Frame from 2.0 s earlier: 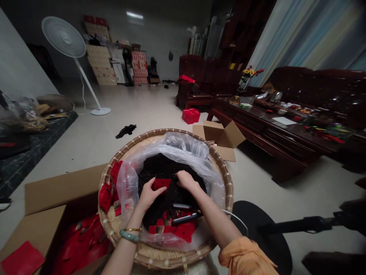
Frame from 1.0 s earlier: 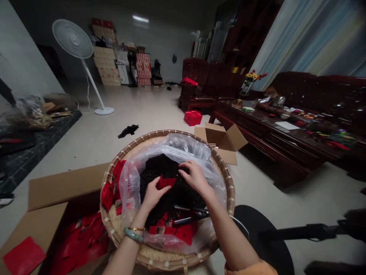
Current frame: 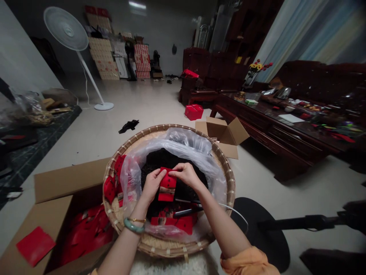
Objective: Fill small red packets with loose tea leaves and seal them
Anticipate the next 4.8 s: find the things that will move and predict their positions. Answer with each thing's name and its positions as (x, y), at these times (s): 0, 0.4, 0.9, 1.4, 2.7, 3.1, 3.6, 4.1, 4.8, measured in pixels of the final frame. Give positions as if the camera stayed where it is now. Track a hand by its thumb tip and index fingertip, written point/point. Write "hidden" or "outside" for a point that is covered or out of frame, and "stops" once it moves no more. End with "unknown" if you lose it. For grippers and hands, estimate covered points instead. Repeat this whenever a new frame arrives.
small red tea packet: (168, 186) (170, 183) (168, 189) (166, 186) (168, 194) stops
black corded heat-sealing iron: (190, 207) (190, 207) (190, 207) (190, 207) (182, 176) stops
left hand: (166, 171)/(168, 172) (168, 174)/(166, 169) (168, 175)/(166, 172) (171, 180)/(172, 177) (174, 179)/(177, 182) (167, 173)/(175, 179) (166, 175)/(175, 181) (166, 174)/(175, 180) (168, 169)/(173, 170)
right hand: (169, 172)/(170, 174) (170, 171)/(171, 171) (170, 175)/(170, 173) (174, 179)/(174, 173) stops

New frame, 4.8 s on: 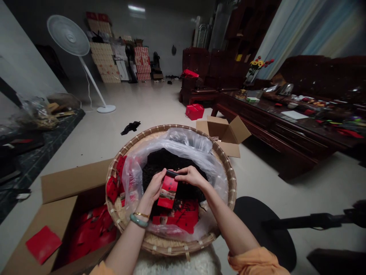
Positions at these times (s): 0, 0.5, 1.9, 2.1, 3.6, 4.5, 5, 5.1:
small red tea packet: (168, 192) (167, 192) (164, 187) (165, 180) (169, 207) (168, 198) (169, 195) (166, 197)
black corded heat-sealing iron: (181, 176) (181, 177) (190, 176) (190, 179) (196, 181) (193, 184) stops
left hand: (168, 169)/(174, 170) (168, 169)/(173, 170) (164, 169)/(172, 176) (167, 165)/(171, 169) (185, 184)/(182, 191) (172, 182)/(169, 183) (169, 179)/(170, 177) (168, 183)/(166, 174)
right hand: (175, 179)/(173, 174) (175, 179)/(174, 174) (185, 179)/(186, 172) (186, 184)/(189, 175) (191, 189)/(189, 185) (175, 183)/(176, 184) stops

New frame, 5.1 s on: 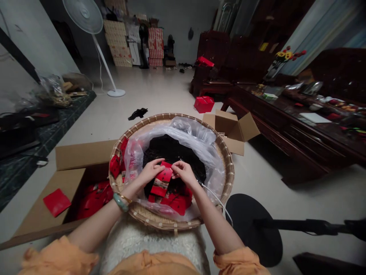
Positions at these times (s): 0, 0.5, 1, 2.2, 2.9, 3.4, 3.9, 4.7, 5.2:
small red tea packet: (162, 180) (153, 177) (157, 173) hidden hidden hidden hidden hidden hidden
left hand: (166, 167)/(166, 160) (158, 170)/(156, 162) (158, 162)/(160, 159) (166, 169)/(166, 171) (166, 170)/(166, 173) (168, 171)/(167, 172) (164, 167)/(168, 169) (161, 166)/(164, 167) (160, 167)/(158, 159)
right hand: (171, 166)/(173, 168) (170, 180)/(170, 179) (168, 202)/(167, 200) (179, 175)/(182, 162) (176, 175)/(180, 161) (177, 174)/(177, 172) (175, 176)/(176, 175) (170, 172)/(165, 171) (171, 171)/(164, 170)

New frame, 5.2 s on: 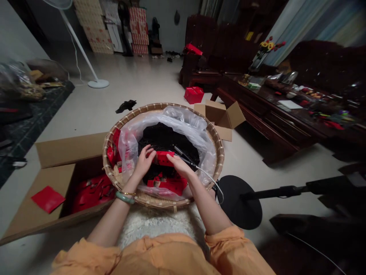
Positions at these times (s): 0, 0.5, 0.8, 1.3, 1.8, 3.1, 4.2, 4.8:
small red tea packet: (162, 158) (161, 158) (152, 154) (151, 152) (152, 152) (152, 151) (160, 147) (154, 149)
black corded heat-sealing iron: (185, 158) (185, 158) (179, 154) (180, 136) stops
handful of dark tea leaves: hidden hidden hidden hidden hidden (169, 144) (165, 136) hidden
left hand: (155, 152)/(153, 146) (160, 163)/(163, 150) (156, 156)/(153, 146) (155, 155)/(150, 144) (156, 154)/(152, 143) (157, 153)/(152, 143) (163, 149)/(158, 140) (158, 150)/(150, 137)
right hand: (166, 154)/(160, 155) (168, 148)/(158, 152) (180, 160)/(181, 148) (165, 147)/(164, 137) (164, 152)/(163, 144) (175, 138)/(170, 136) (178, 125)/(165, 127) (164, 151)/(161, 147)

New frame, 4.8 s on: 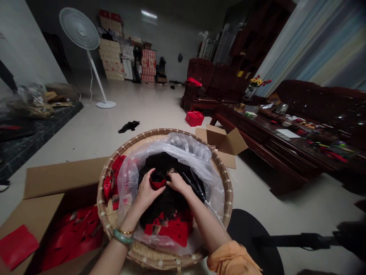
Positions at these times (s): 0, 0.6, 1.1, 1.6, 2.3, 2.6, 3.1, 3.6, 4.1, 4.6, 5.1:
small red tea packet: (158, 183) (161, 182) (165, 177) (163, 186) (163, 186) (164, 187) (168, 184) (165, 187) (166, 190) (156, 180) (155, 179)
left hand: (163, 185)/(155, 169) (166, 185)/(160, 170) (170, 181)/(164, 167) (167, 187)/(165, 181) (167, 189)/(166, 181) (168, 190)/(168, 183) (170, 198)/(171, 188) (172, 190)/(169, 180) (172, 188)/(171, 182) (162, 183)/(158, 174) (161, 182)/(156, 176)
right hand: (167, 183)/(165, 177) (175, 172)/(175, 170) (177, 171)/(173, 164) (179, 176)/(176, 173) (168, 193)/(172, 189) (171, 190)/(168, 185) (174, 173)/(172, 173) (168, 183)/(168, 176) (170, 182)/(173, 186) (174, 181)/(170, 173) (167, 182)/(164, 181)

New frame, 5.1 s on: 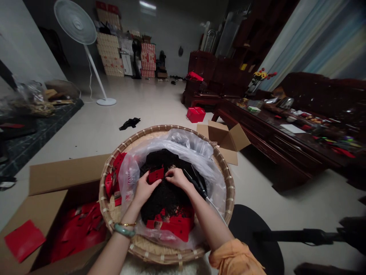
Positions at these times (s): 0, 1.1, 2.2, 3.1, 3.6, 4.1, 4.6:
small red tea packet: (156, 176) (162, 180) (167, 189) (163, 189) (167, 195) (166, 198) (166, 199)
black corded heat-sealing iron: (196, 183) (196, 183) (196, 183) (192, 178) (180, 180) (181, 182) (183, 185)
left hand: (161, 179)/(157, 173) (166, 183)/(164, 171) (174, 181)/(173, 179) (171, 186)/(169, 181) (177, 191)/(175, 186) (168, 173)/(174, 177) (168, 173)/(173, 177)
right hand: (168, 179)/(165, 177) (168, 172)/(163, 170) (171, 175)/(172, 178) (188, 178)/(190, 165) (175, 182)/(170, 170) (175, 183)/(171, 172) (175, 183)/(173, 175)

